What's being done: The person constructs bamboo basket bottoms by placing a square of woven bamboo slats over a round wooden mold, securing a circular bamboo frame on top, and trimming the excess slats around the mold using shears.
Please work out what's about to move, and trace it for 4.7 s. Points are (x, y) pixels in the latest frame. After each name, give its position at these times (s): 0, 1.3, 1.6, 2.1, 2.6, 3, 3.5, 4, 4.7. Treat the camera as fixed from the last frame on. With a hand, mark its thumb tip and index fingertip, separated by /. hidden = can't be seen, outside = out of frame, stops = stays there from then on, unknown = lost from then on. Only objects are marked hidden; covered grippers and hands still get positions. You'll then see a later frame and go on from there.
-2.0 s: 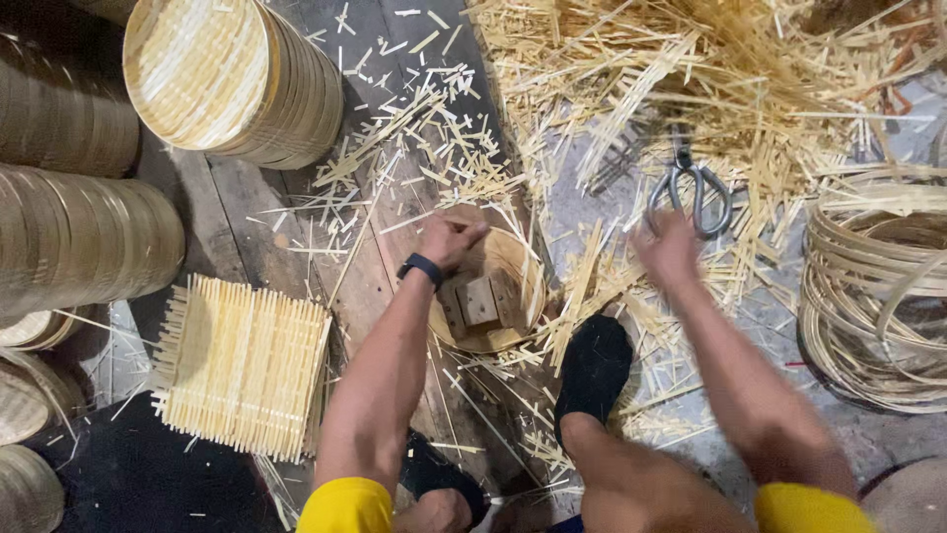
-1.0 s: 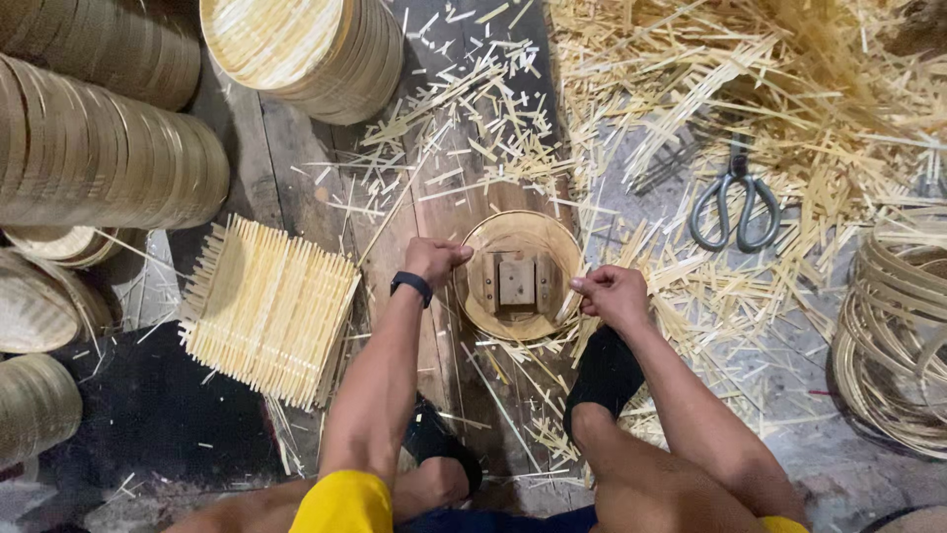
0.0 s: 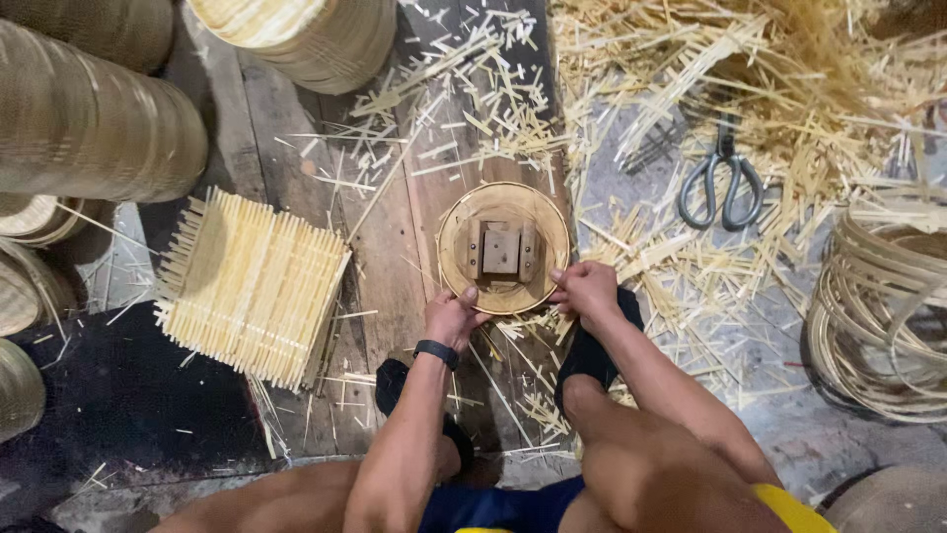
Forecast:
round wooden mold with handle: (502, 249) (653, 243) (647, 240) (634, 243) (601, 245) (515, 220) stops
round woven bamboo tray: (503, 249) (472, 228) (513, 170) outside outside outside outside outside outside
left hand: (473, 287)/(476, 281) (519, 243)/(504, 221) (491, 244)/(511, 223) (289, 37)/(309, 12) (288, 38)/(296, 13) (456, 211)/(469, 208) (309, 43)/(277, 0) (292, 20)/(304, 4) (298, 42)/(300, 1)
right hand: (553, 271)/(561, 281) (683, 259)/(655, 235) (676, 252)/(654, 232) (660, 248)/(645, 229) (623, 254)/(610, 230) (552, 207)/(525, 202) (565, 276)/(561, 272) (556, 283)/(560, 278) (554, 284)/(557, 278)

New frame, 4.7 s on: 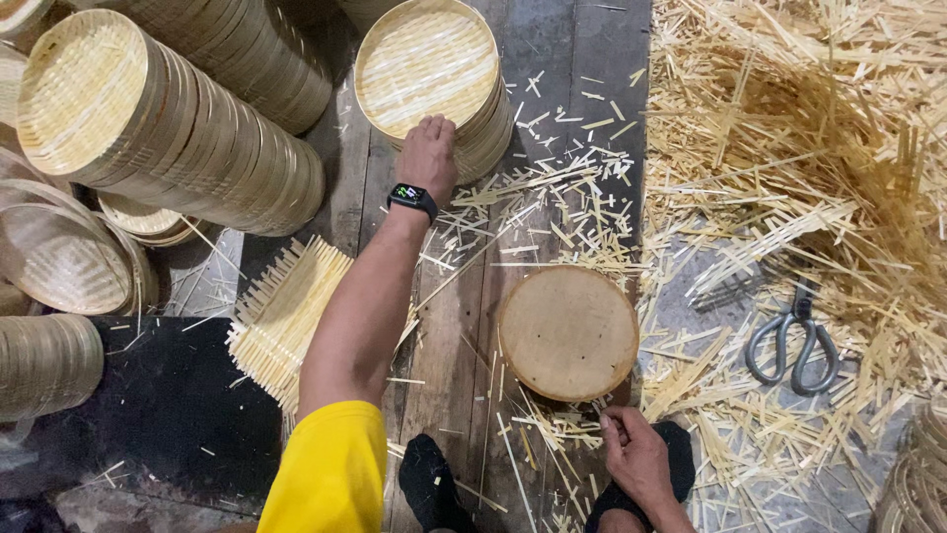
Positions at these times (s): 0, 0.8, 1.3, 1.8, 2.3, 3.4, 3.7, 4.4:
round woven bamboo tray: (426, 68) (435, 128) stops
woven bamboo slat mat: (303, 323) (303, 323) (329, 333) (324, 321) (584, 355) (579, 334) stops
left hand: (434, 147)/(447, 118) (353, 357)/(347, 345) (381, 398)/(330, 360) (339, 368)/(343, 338) (526, 417)/(524, 389) outside outside (521, 460)/(546, 527)
right hand: (606, 420)/(609, 414) (597, 434)/(603, 427) (606, 442)/(611, 433) (622, 429)/(619, 428) (644, 383)/(647, 370) outside outside outside

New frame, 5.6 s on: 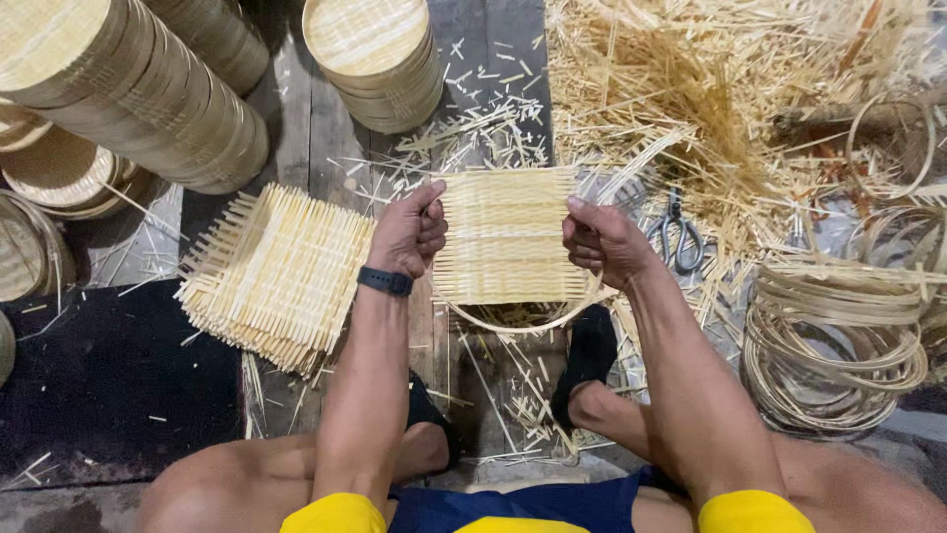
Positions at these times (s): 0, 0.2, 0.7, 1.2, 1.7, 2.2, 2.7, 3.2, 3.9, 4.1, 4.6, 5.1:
metal shears: (675, 231) (675, 231) (675, 231) (675, 231) (675, 231) (675, 231) (675, 231) (675, 231) (675, 231) (675, 231) (675, 231) (650, 271)
circular bamboo hoop: (511, 259) (499, 233) (510, 241) (510, 238) (509, 237) (502, 241) (514, 234) (501, 237) (496, 243) (507, 236) (503, 250) (492, 240)
left hand: (439, 182)/(428, 211) (419, 181)/(425, 205) (451, 242)/(445, 237) (454, 239)/(445, 235) (453, 240)/(445, 235) (444, 242)/(442, 236) (504, 185)/(503, 185) (498, 176)/(496, 185) (478, 190)/(469, 208) (487, 184)/(482, 197) (480, 294)/(491, 279) (520, 245)/(454, 206)
right hand: (575, 199)/(567, 231) (585, 199)/(563, 220) (569, 229)/(570, 219) (567, 228)/(570, 221) (566, 223)/(570, 219) (546, 233)/(557, 217) (483, 292)/(482, 244) (520, 173)/(524, 201) (520, 175)/(524, 202) (560, 181)/(574, 182) (650, 263)/(663, 265) (637, 295)/(638, 298)

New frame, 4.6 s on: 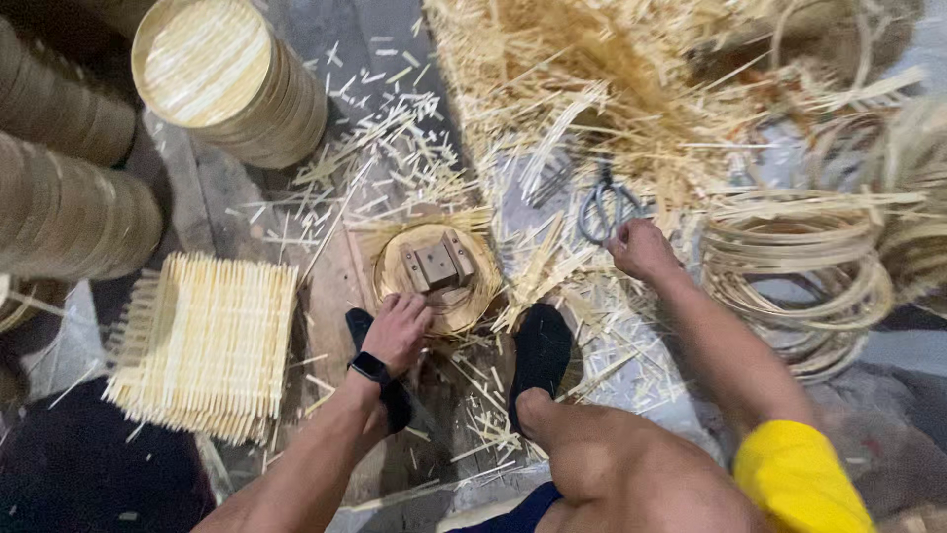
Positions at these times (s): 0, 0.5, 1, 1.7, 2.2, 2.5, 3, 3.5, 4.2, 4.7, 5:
metal shears: (607, 203) (612, 250) (542, 262) (516, 238) (519, 240) (509, 244) (498, 241) stops
left hand: (420, 330)/(427, 313) (457, 263)/(376, 239) (468, 302)/(425, 238) (462, 305)/(439, 241) (471, 291)/(405, 245) (466, 275)/(400, 241) (471, 280)/(425, 242) (462, 305)/(449, 243) (467, 292)/(413, 253) (458, 317)/(445, 247) (456, 318)/(459, 252)
right hand: (608, 245)/(625, 242) (606, 277)/(609, 277) (542, 282)/(563, 260) (537, 252)/(546, 237) (527, 262)/(558, 246) (516, 254)/(542, 251) (513, 254)/(537, 233) (527, 259)/(541, 255) (536, 254)/(543, 244) (530, 249)/(541, 245) (523, 239)/(538, 244)

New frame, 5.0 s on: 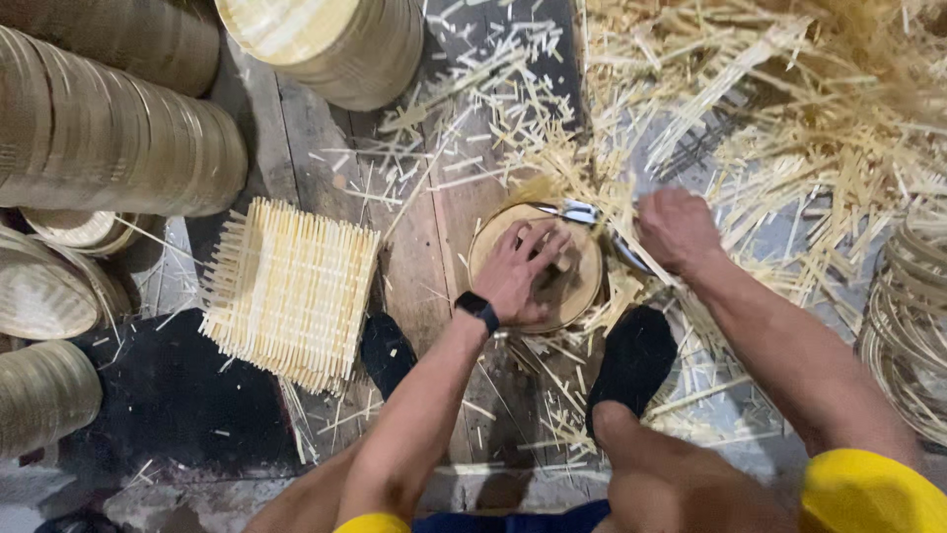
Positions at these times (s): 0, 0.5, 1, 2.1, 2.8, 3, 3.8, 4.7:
metal shears: (610, 227) (622, 217) (666, 193) (738, 180) stops
round wooden mold with handle: (536, 266) (532, 258) (534, 266) (550, 276) (548, 250) (547, 246) (594, 254) (745, 252)
woven bamboo slat mat: (536, 266) (533, 258) (535, 266) (549, 275) (547, 251) (546, 246) (545, 232) (547, 192)
circular bamboo hoop: (536, 266) (533, 258) (535, 266) (549, 275) (547, 251) (546, 246) (545, 232) (547, 192)
left hand: (550, 305)/(565, 232) (567, 285)/(540, 229) (553, 307)/(559, 253) (488, 254)/(482, 255) (519, 298)/(527, 299) (520, 294)/(523, 292) (500, 219)/(515, 222) (535, 269)/(556, 245)
right hand: (643, 215)/(661, 222) (658, 228)/(677, 219) (676, 220)/(693, 218) (609, 280)/(616, 283) (596, 287)/(597, 300) (594, 283)/(596, 294) (610, 280)/(600, 245) (711, 266)/(789, 234)

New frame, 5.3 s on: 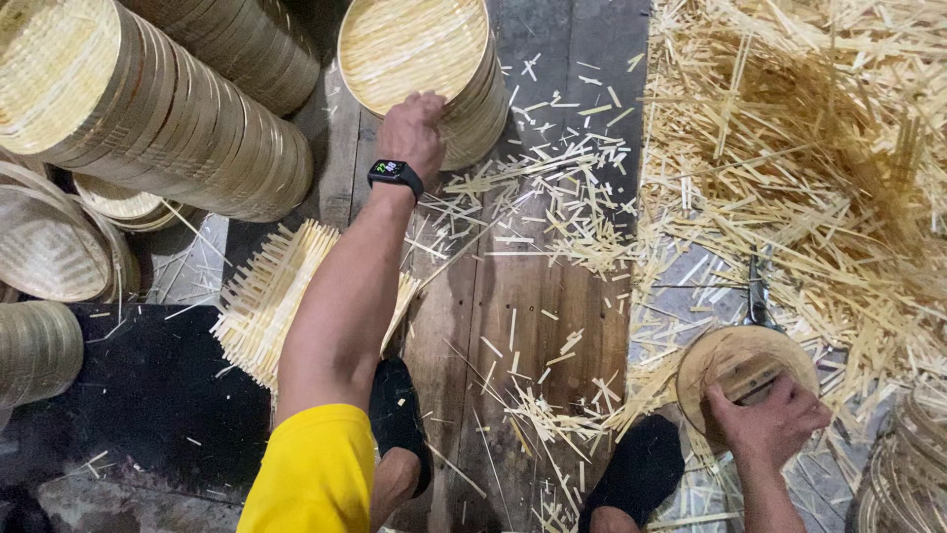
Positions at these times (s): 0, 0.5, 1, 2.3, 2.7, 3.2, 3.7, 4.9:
round wooden mold with handle: (746, 383) (732, 366) (551, 339) (536, 363) (536, 363) (536, 363) (536, 363) hidden
woven bamboo slat mat: (413, 50) (416, 54) (416, 54) (432, 93) (434, 90) (434, 86) (433, 56) (433, 56)
circular bamboo hoop: (413, 50) (416, 54) (416, 54) (432, 93) (434, 90) (434, 86) (433, 56) (433, 56)
woven bamboo slat mat: (303, 303) (303, 303) (303, 303) (303, 303) (303, 303) (303, 303) (303, 303) (588, 321)
left hand: (423, 118)/(441, 102) (496, 203)/(495, 152) (494, 308)/(489, 290) (360, 98)/(346, 76) (362, 100)/(350, 78) (366, 97)/(354, 83) (405, 356)/(358, 298) (551, 364)/(541, 341)
right hand: (713, 389)/(787, 381) (749, 375)/(745, 377) (599, 357)/(593, 368) (488, 46)/(489, 44) (491, 49)/(493, 45) (494, 41)/(505, 57) (622, 323)/(655, 324) (644, 346)/(654, 332)

